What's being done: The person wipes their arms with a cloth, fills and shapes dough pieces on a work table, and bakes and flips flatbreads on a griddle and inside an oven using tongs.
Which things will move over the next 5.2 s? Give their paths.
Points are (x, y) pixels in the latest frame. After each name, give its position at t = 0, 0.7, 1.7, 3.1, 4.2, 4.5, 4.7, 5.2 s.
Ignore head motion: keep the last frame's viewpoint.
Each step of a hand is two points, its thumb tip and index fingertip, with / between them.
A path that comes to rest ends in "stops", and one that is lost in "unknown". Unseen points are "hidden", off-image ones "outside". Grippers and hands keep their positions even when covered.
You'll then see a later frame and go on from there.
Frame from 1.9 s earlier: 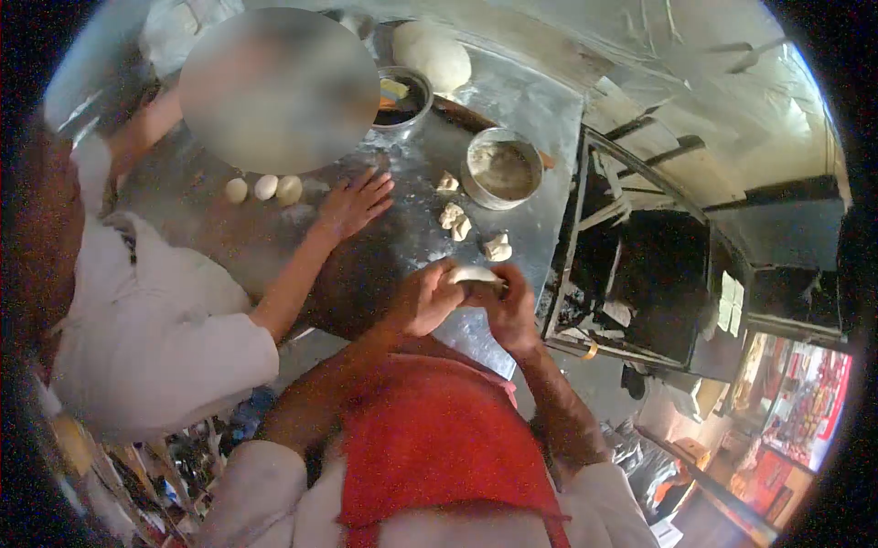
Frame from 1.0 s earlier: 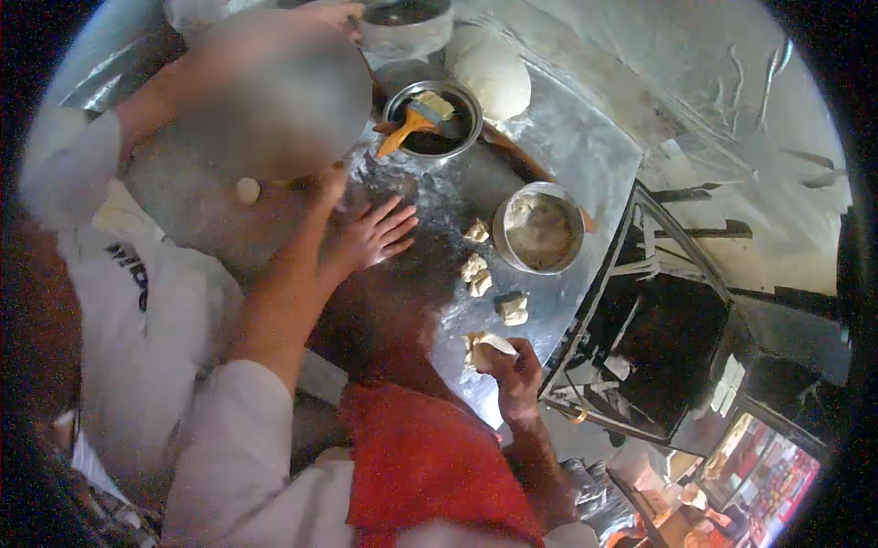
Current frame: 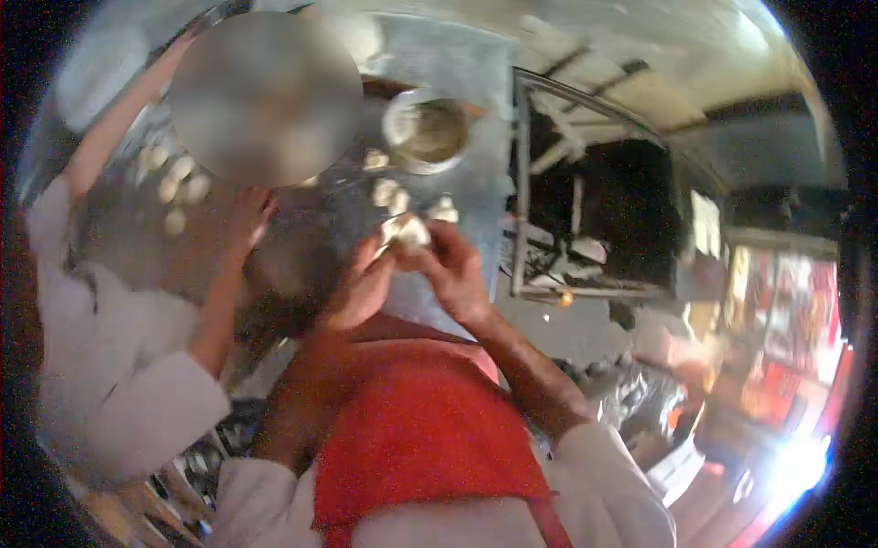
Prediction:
dough piece for a filled bun: (405, 233) (424, 270) (376, 148) (407, 185) (410, 197) (404, 197) (408, 217) (406, 224)
round dough ball: (297, 153) (299, 173) stops
left hand: (401, 249)/(411, 226) (424, 289)/(439, 267) (371, 139)/(376, 132) (409, 173)/(425, 161) (403, 203)/(410, 175) (402, 201)/(413, 182) (398, 220)/(412, 201) (406, 219)/(422, 207)
right hand: (414, 247)/(417, 227) (442, 300)/(447, 271) (423, 139)/(426, 132) (426, 193)/(430, 166) (427, 210)/(429, 196) (418, 207)/(415, 191) (416, 216)/(416, 200) (419, 234)/(418, 222)

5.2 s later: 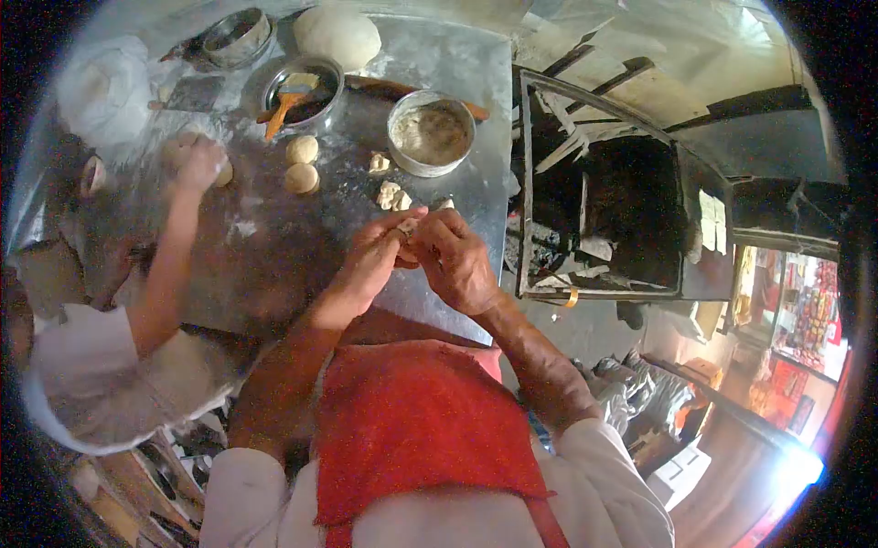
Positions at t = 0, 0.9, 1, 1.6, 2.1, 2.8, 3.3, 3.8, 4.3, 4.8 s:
dough piece for a filled bun: (407, 230) (433, 292) (431, 288) (452, 267) (469, 273) (440, 300) (358, 243) (348, 240) (339, 238) (330, 235)
bamboo tongs: (571, 296) (571, 296) (571, 296) (571, 296) (571, 296) (571, 296) (571, 296) (565, 284) (541, 389) (637, 424)
left hand: (407, 225)/(424, 212) (432, 291)/(440, 245) (439, 292)/(447, 238) (418, 270)/(452, 231) (444, 281)/(462, 256) (445, 309)/(446, 261) (353, 225)/(345, 209) (399, 220)/(383, 184) (363, 209)/(350, 186) (371, 242)/(355, 221)
right hand: (421, 240)/(419, 229) (421, 321)/(426, 255) (419, 315)/(421, 262) (434, 265)/(436, 237) (464, 260)/(441, 265) (499, 279)/(467, 266) (559, 300)/(569, 288) (570, 291)/(569, 282) (553, 410)/(548, 410) (629, 450)/(625, 442)

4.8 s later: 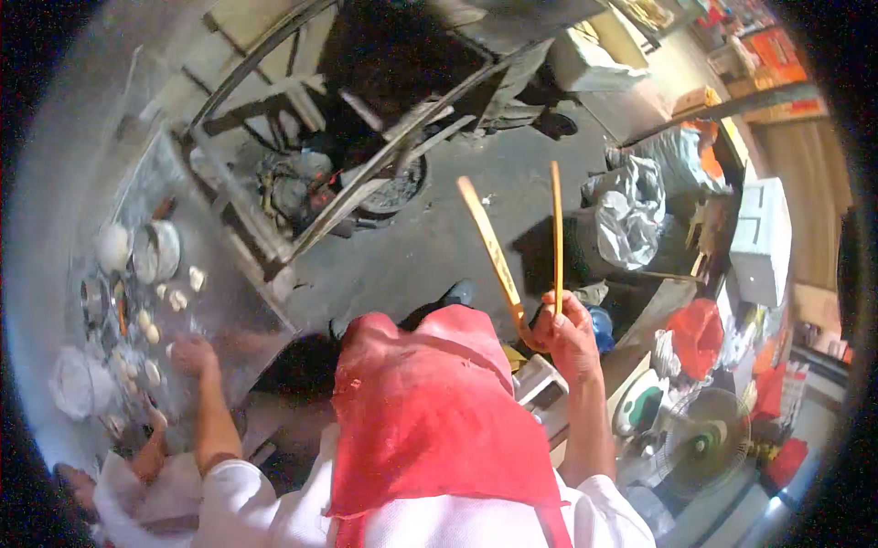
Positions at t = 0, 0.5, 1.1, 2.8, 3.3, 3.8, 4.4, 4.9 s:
bamboo tongs: (528, 260) (586, 105) (555, 23) outside outside outside outside outside
stained folded cloth pad: hidden outside outside hidden hidden hidden (274, 154) (274, 154)
left hand: (196, 331)/(182, 329) (429, 90)/(426, 77) (474, 14)/(464, 9) (363, 193)/(351, 192) (495, 233)/(502, 236) (462, 203)/(459, 202) (477, 197)/(468, 192) (459, 159)/(460, 166)
right hand: (555, 306)/(545, 296) (577, 171)/(582, 172) (545, 66)/(556, 67) outside outside outside outside outside

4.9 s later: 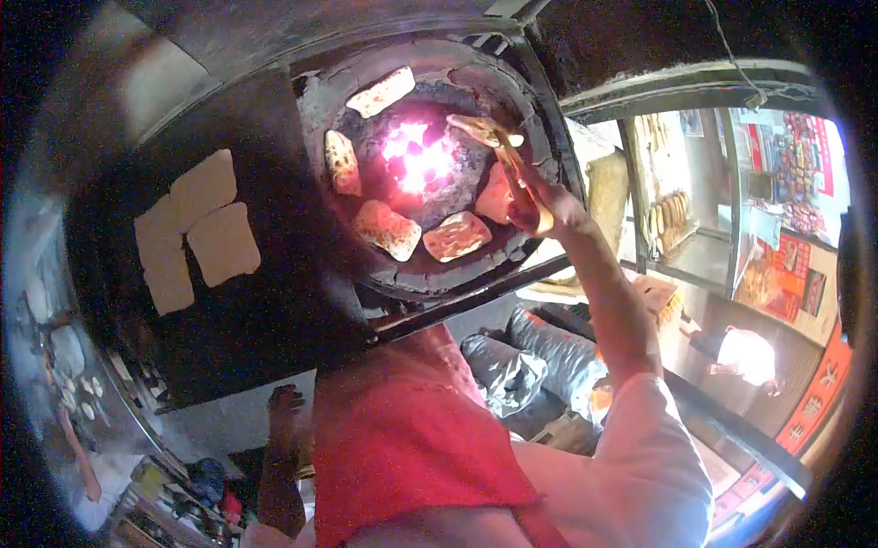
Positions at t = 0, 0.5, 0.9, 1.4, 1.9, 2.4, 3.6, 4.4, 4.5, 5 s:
bamboo tongs: (519, 178) (542, 165) (527, 217) (529, 218) (528, 242) (491, 234) (428, 234) (521, 230) (541, 199) (544, 191)
browned rectangular flatbread: (484, 130) (476, 101) stops
browned rectangular flatbread: (495, 196) (495, 196) (495, 196) (509, 165) (495, 158) stops
browned rectangular flatbread: (457, 237) (457, 237) (457, 237) (457, 237) (457, 237) (454, 230) (481, 219) stops
browned rectangular flatbread: (387, 229) (387, 229) (387, 229) (387, 229) (387, 229) (387, 229) (398, 217) (408, 239) stops
left hand: (287, 390)/(290, 387) (284, 396)/(292, 391) (292, 378)/(294, 370) (285, 376)/(289, 372) (291, 381)/(296, 374) (297, 388)/(300, 385) (278, 376)/(282, 374) (290, 372)/(294, 371) (291, 374)/(295, 372) (297, 377)/(298, 377)
right hand: (528, 185)/(516, 179) (542, 211)/(539, 192) (545, 259)/(527, 231) (542, 204)/(520, 206) (549, 274)/(557, 249) (532, 242)/(526, 232) (446, 259)/(455, 253) (540, 287)/(532, 260) (545, 227)/(538, 188) (549, 208)/(552, 213)

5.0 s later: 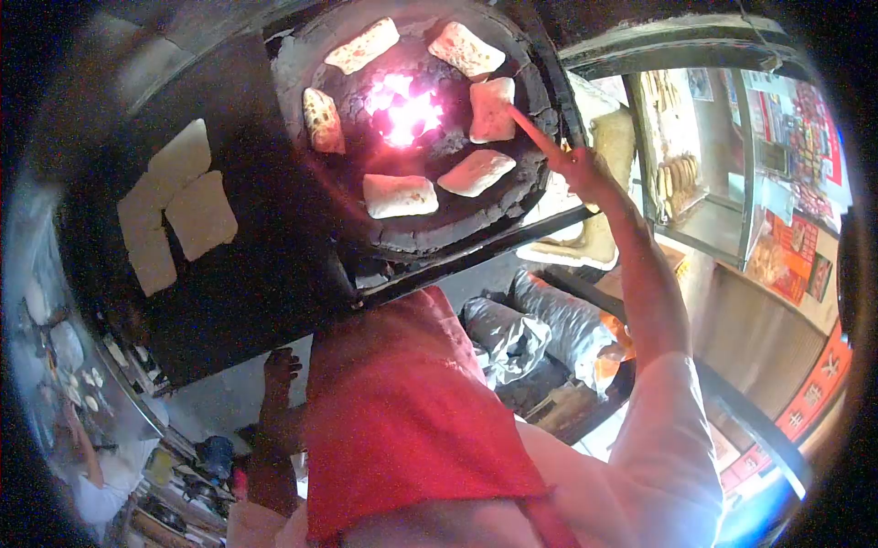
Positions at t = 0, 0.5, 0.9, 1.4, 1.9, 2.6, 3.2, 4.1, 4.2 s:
bamboo tongs: (543, 142) (459, 202) (365, 172) (381, 168) (365, 184) (391, 276) (349, 307) (394, 195) (372, 193)
browned rectangular flatbread: (324, 121) (324, 121) (327, 119) (352, 106) (336, 131) (272, 226) (275, 218) (376, 127) (356, 129)
left hand: (287, 349)/(289, 349) (284, 344)/(288, 343) (268, 351)/(273, 349) (267, 355)/(269, 353) (271, 350)/(276, 348) (224, 277)/(209, 251) (247, 266)/(221, 221) (306, 339)/(308, 321) (312, 349)/(315, 333)
right hand: (549, 161)/(553, 167) (468, 225)/(492, 210) (381, 187)/(401, 176) (396, 188)/(389, 181) (389, 235)/(400, 211) (430, 315)/(447, 265) (384, 362)/(387, 315) (397, 211)/(422, 194) (372, 208)/(405, 189)

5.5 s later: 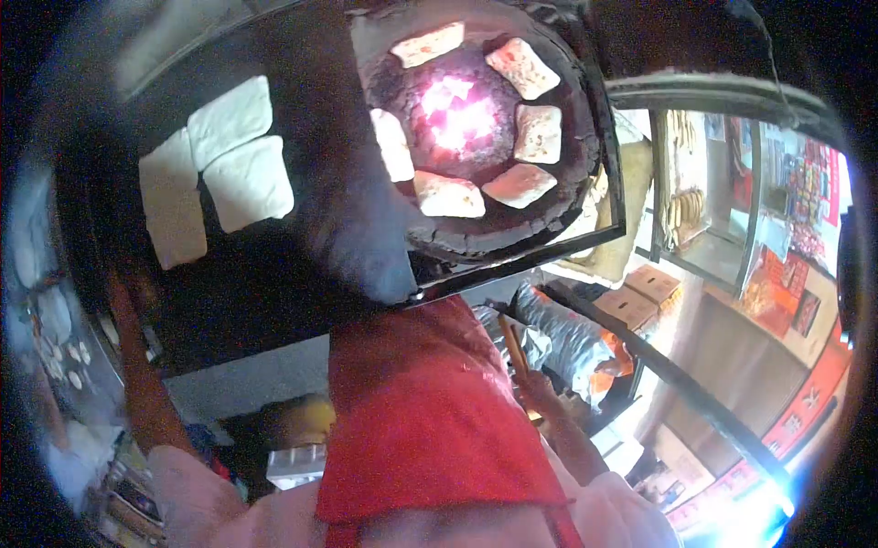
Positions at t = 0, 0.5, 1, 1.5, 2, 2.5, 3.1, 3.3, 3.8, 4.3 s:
bamboo tongs: (514, 349) (511, 352) (547, 337) (546, 324) (538, 327) (544, 351) (540, 335) (536, 349) (532, 359) (524, 345)
black griddle plate: (240, 185) (352, 154) (462, 136) (480, 139) stops
stained folded cloth pad: (134, 288) (214, 247) (329, 204) (321, 197) stops
pale rectangular flatbread: (176, 230) (176, 230) (176, 230) (451, 140) (480, 261) (463, 169) stops
pale rectangular flatbread: (167, 166) (167, 166) (167, 166) (167, 166) (167, 166) (426, 68) (545, 98) (588, 124) stops
pale rectangular flatbread: (229, 118) (229, 118) (229, 118) (229, 118) (229, 118) (229, 118) (229, 118) (493, 49) (480, 51) (548, 64)
left hand: (130, 281)/(139, 279) (192, 214)/(222, 214) (323, 158)/(316, 176) (504, 213)/(487, 151) (479, 273)/(490, 257) (416, 60)/(399, 31) (446, 91)/(437, 77) (497, 47)/(484, 37) (479, 60)/(452, 27) (527, 106)/(512, 83)
right hand: (511, 385)/(518, 377) (509, 373)/(508, 382) (540, 357)/(536, 361) (540, 352)/(540, 344) (534, 356)/(533, 348) (536, 377)/(536, 375) (537, 360)/(532, 358) (530, 376)/(528, 376) (525, 387)/(525, 383) (516, 376)/(516, 370)

